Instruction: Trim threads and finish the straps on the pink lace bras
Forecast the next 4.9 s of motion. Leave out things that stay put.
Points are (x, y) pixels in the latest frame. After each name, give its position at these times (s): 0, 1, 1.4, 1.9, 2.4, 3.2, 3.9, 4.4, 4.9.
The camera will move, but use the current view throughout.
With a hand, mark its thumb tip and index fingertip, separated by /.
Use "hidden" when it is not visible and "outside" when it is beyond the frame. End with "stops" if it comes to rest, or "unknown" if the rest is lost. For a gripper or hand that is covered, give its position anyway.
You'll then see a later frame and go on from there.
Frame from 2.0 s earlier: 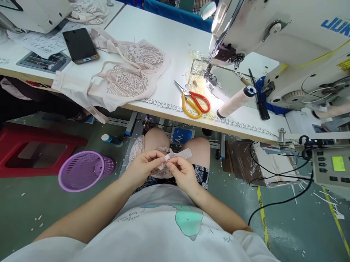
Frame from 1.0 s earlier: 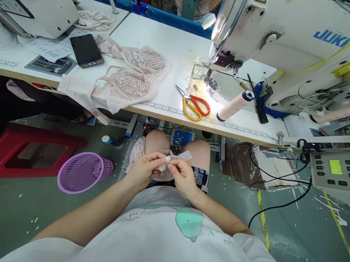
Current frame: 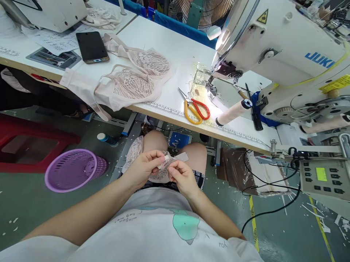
pale pink lace bra: (161, 166) (165, 168) (163, 165) (164, 164) (164, 165) (165, 165) (166, 163) (165, 158) (164, 157)
left hand: (168, 158)/(162, 162) (169, 164)/(163, 166) (166, 160)/(160, 163) (168, 160)/(162, 163) (166, 161)/(163, 163) (168, 161)/(164, 164) (165, 162)/(165, 163) (161, 164)/(167, 163) (161, 166)/(167, 165)
right hand: (169, 167)/(169, 171) (171, 154)/(172, 158) (221, 157)/(221, 159) (239, 165)/(241, 162) (172, 165)/(165, 163) (174, 167)/(165, 165) (171, 166)/(168, 170) (166, 163)/(161, 164) (167, 164)/(161, 165)

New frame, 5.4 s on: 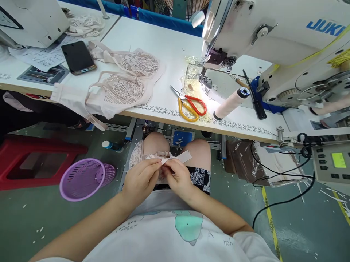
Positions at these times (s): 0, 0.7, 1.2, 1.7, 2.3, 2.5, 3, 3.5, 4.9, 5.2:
pale pink lace bra: (161, 161) (161, 161) (162, 160) (163, 160) (163, 159) (162, 159) (162, 160) (160, 164) (160, 169) (162, 171)
left hand: (158, 168)/(163, 167) (159, 167)/(163, 165) (159, 163)/(162, 161) (159, 163)/(164, 162) (159, 163)/(164, 163) (159, 164)/(165, 163) (158, 165)/(165, 162) (153, 167)/(159, 168) (153, 167)/(156, 168) (154, 171)/(160, 172)
right hand: (165, 167)/(159, 168) (166, 166)/(159, 166) (166, 165)/(160, 166) (166, 166)/(160, 165) (167, 165)/(160, 166) (167, 166)/(159, 167) (166, 165)/(160, 169) (165, 168)/(160, 173) (161, 164)/(162, 167) (161, 158)/(161, 163)

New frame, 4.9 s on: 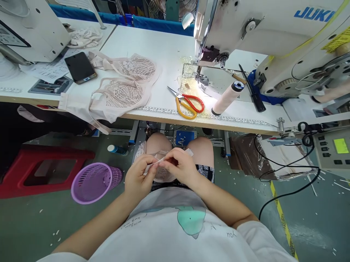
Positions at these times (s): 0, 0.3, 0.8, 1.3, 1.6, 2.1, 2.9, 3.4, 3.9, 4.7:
pale pink lace bra: (162, 166) (164, 167) (163, 174) (166, 182) (168, 166) (167, 156) (166, 163) stops
left hand: (155, 164)/(158, 165) (156, 168)/(162, 169) (157, 170)/(159, 170) (167, 174)/(161, 179) (168, 159)/(163, 165) (166, 150)/(162, 156) (165, 162)/(164, 167) (165, 163)/(164, 169) (165, 165)/(162, 172) (159, 165)/(163, 167)
right hand: (162, 161)/(164, 164) (162, 155)/(163, 161) (159, 165)/(161, 168) (193, 140)/(193, 145) (208, 135)/(206, 139) (199, 135)/(197, 136) (171, 160)/(169, 163) (173, 164)/(171, 167) (172, 166)/(169, 169) (172, 166)/(169, 170)

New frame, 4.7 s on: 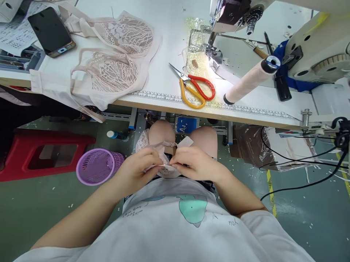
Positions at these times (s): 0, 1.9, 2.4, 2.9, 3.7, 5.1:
pale pink lace bra: (165, 162) (168, 100) (176, 107) (179, 107) (178, 107) (168, 122)
left hand: (159, 165)/(164, 167) (151, 46)/(157, 51) unknown
right hand: (175, 165)/(171, 169) (172, 50)/(167, 48) (184, 77)/(178, 82) (179, 80)/(177, 88) (178, 82)/(178, 90) (177, 112)/(175, 116)

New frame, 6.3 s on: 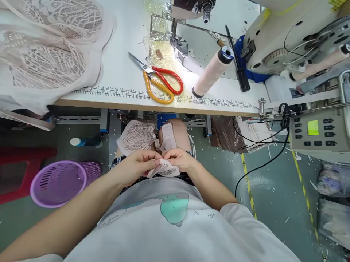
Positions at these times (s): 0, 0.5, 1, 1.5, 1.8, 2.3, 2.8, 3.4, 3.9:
pale pink lace bra: (156, 154) (156, 156) (156, 156) (155, 156) (155, 156) (157, 156) (138, 128) (135, 118) (140, 117)
left hand: (166, 162)/(162, 166) (162, 166)/(158, 170) (161, 165)/(157, 168) (160, 165)/(156, 170) (161, 165)/(156, 170) (161, 151)/(153, 155) (143, 93)/(137, 103) (145, 87)/(142, 95) (149, 78)/(142, 92)
right hand: (168, 164)/(164, 163) (165, 167)/(160, 166) (165, 167)/(160, 167) (164, 167)/(160, 167) (165, 168)/(160, 166) (164, 153)/(160, 151) (150, 104)/(148, 105) (147, 93)/(148, 97) (151, 93)/(150, 96)

